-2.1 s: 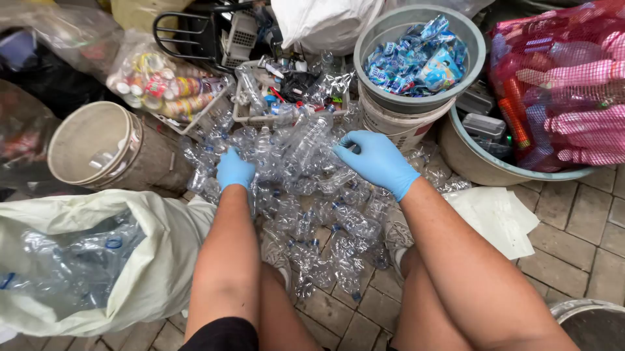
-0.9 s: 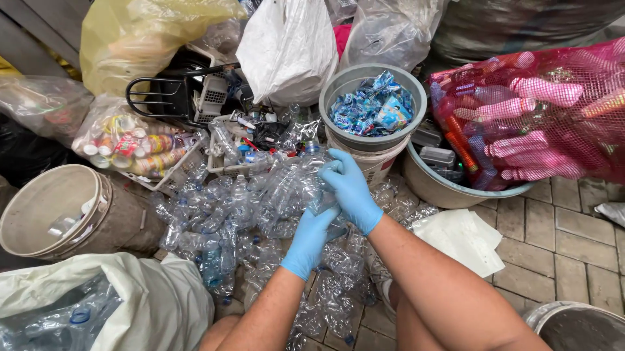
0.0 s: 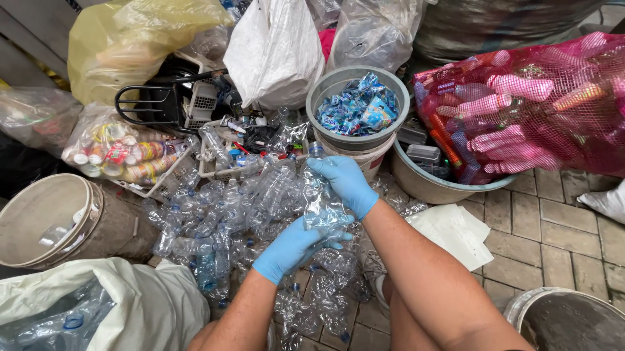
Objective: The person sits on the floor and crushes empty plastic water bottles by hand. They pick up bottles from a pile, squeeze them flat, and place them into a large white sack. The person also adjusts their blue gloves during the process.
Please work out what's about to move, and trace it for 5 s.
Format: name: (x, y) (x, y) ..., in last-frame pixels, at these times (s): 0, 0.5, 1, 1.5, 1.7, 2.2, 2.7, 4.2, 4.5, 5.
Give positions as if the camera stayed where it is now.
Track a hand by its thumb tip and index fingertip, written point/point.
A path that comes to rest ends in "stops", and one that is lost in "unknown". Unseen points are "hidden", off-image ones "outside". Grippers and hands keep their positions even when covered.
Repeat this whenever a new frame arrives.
clear plastic bottle with blue neck ring: (321, 195) (274, 165) (271, 195) (259, 206) (258, 203) (260, 198) (289, 154) (300, 146) (297, 146) (296, 164)
left hand: (332, 230)/(344, 216) (281, 185)/(282, 185) (257, 166)/(245, 169) (258, 170)/(239, 175) (243, 163)/(236, 170) (245, 150)/(232, 152) (286, 173)/(286, 171) (291, 181)/(298, 197) (293, 181)/(302, 183) (294, 178)/(302, 175)
right hand: (311, 164)/(316, 168) (288, 190)/(290, 199) (284, 232)/(287, 221) (271, 242)/(282, 241) (268, 242)/(286, 244) (268, 228)/(289, 242) (298, 199)/(305, 187) (315, 173)/(318, 195) (310, 181)/(318, 200) (316, 181)/(320, 198)

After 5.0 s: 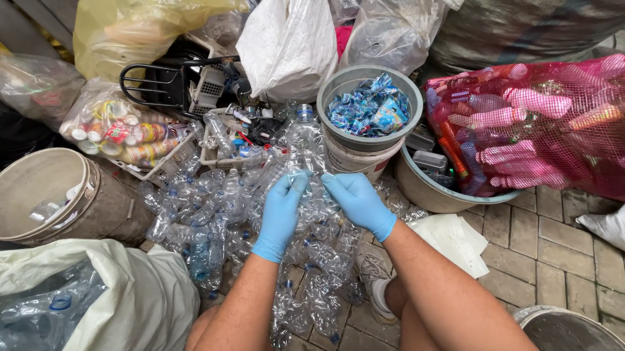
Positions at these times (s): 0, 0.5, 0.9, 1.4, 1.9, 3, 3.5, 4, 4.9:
clear plastic bottle with blue neck ring: (307, 161) (309, 176) (318, 185) (329, 188) (316, 204) (316, 193) (317, 197) (316, 180) (298, 159)
left hand: (305, 176)/(312, 173) (298, 173)/(307, 177) (310, 178)/(314, 180) (330, 191)/(332, 188) (318, 179)/(315, 182) (314, 176)/(305, 162) (313, 177)/(315, 175) (309, 175)/(312, 176) (282, 167)/(313, 164)
right hand: (324, 180)/(327, 197) (321, 188)/(324, 200) (328, 168)/(324, 183) (343, 158)/(337, 177) (322, 185)/(317, 186) (329, 181)/(325, 185) (325, 178)/(323, 184) (325, 178)/(325, 190) (309, 199)/(313, 215)

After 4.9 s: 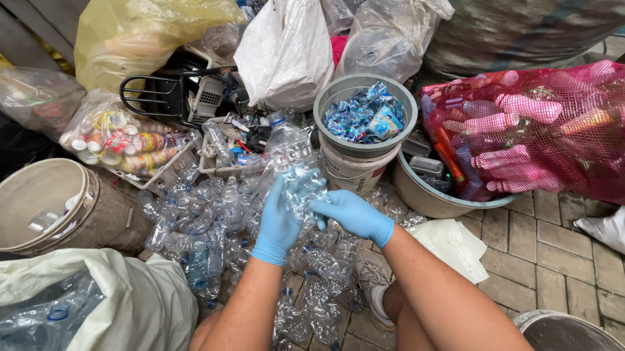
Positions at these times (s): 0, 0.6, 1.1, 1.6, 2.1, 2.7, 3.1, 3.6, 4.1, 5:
clear plastic bottle with blue neck ring: (294, 166) (280, 183) (276, 177) (285, 171) (272, 188) (290, 194) (288, 195) (286, 193) (280, 201) (312, 146)
left hand: (278, 174)/(309, 171) (301, 188)/(295, 182) (277, 175)/(302, 175) (280, 176)/(310, 167) (269, 172)/(280, 166) (276, 162)/(271, 168) (247, 151)/(281, 164) (236, 149)/(279, 155) (242, 144)/(269, 158) (335, 209)/(332, 193)
right hand: (305, 205)/(310, 221) (297, 220)/(307, 231) (317, 196)/(302, 228) (295, 212)/(297, 225) (289, 234)/(302, 233) (290, 230)/(312, 234) (298, 233)/(313, 238) (286, 237)/(314, 243) (281, 241)/(309, 243) (299, 192)/(303, 208)

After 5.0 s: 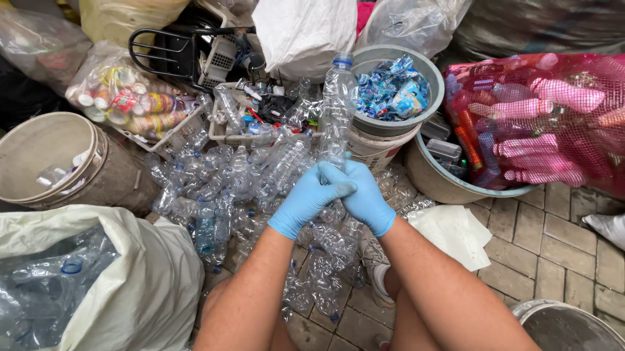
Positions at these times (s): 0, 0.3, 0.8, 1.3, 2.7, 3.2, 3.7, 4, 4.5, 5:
clear plastic bottle with blue neck ring: (337, 119) (334, 117) (301, 154) (294, 158) (301, 174) (309, 172) (323, 184) (331, 178) (330, 190) (300, 172)
left hand: (356, 186)/(352, 170) (354, 174)/(342, 169) (313, 140)/(315, 145) (288, 137)/(282, 142) (273, 139)/(313, 149) (307, 147)/(317, 145) (309, 162)/(333, 175) (320, 153)/(335, 147) (332, 170)/(337, 183) (302, 161)/(291, 144)
right hand: (319, 166)/(322, 183) (324, 174)/(319, 179) (310, 198)/(325, 206) (303, 200)/(312, 207) (297, 210)/(307, 204) (303, 199)/(302, 189) (316, 218)/(323, 215) (321, 196)/(317, 190) (319, 212)/(321, 213) (303, 187)/(300, 188)

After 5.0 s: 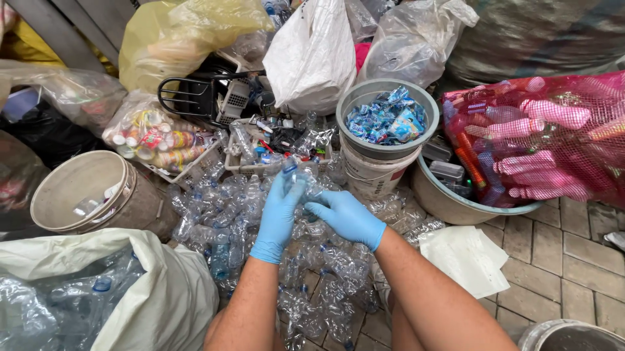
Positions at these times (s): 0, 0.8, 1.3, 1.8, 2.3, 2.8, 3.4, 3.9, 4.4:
clear plastic bottle with blue neck ring: (305, 190) (304, 190) (292, 185) (300, 185) (305, 192) (311, 196) (324, 201) (318, 195) (310, 182)
left hand: (306, 180)/(296, 166) (315, 186)/(303, 168) (302, 181)/(281, 168) (314, 183)/(297, 161) (313, 195)/(305, 172) (310, 196)/(310, 173) (322, 207)/(328, 179) (320, 206)/(321, 162) (309, 185)/(298, 172)
right hand: (307, 204)/(305, 206) (306, 190)/(298, 195) (300, 194)/(295, 204) (306, 190)/(302, 199) (312, 186)/(312, 196) (310, 191)/(310, 195) (331, 167)/(315, 198) (314, 189)/(312, 190) (306, 204)/(309, 175)

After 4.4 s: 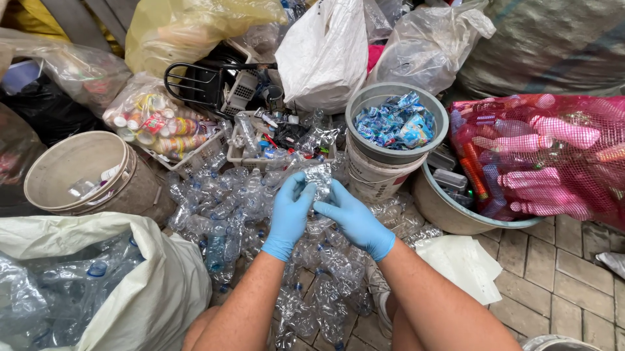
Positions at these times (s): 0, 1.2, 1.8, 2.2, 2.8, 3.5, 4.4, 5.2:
clear plastic bottle with blue neck ring: (316, 182) (326, 205) (333, 195) (335, 189) (326, 189) (325, 191) (328, 194) (314, 186)
left hand: (315, 185)/(305, 171) (310, 191)/(327, 182) (342, 198)/(334, 168) (336, 195)/(334, 185) (324, 193)/(327, 198) (318, 181)/(328, 174) (323, 184)/(330, 180) (303, 177)/(310, 174)
right hand: (312, 205)/(316, 175) (327, 175)/(316, 189) (341, 171)/(333, 182) (347, 174)/(332, 192) (328, 174)/(322, 176) (331, 182)/(320, 189) (329, 188)/(322, 189) (317, 197)/(312, 196)

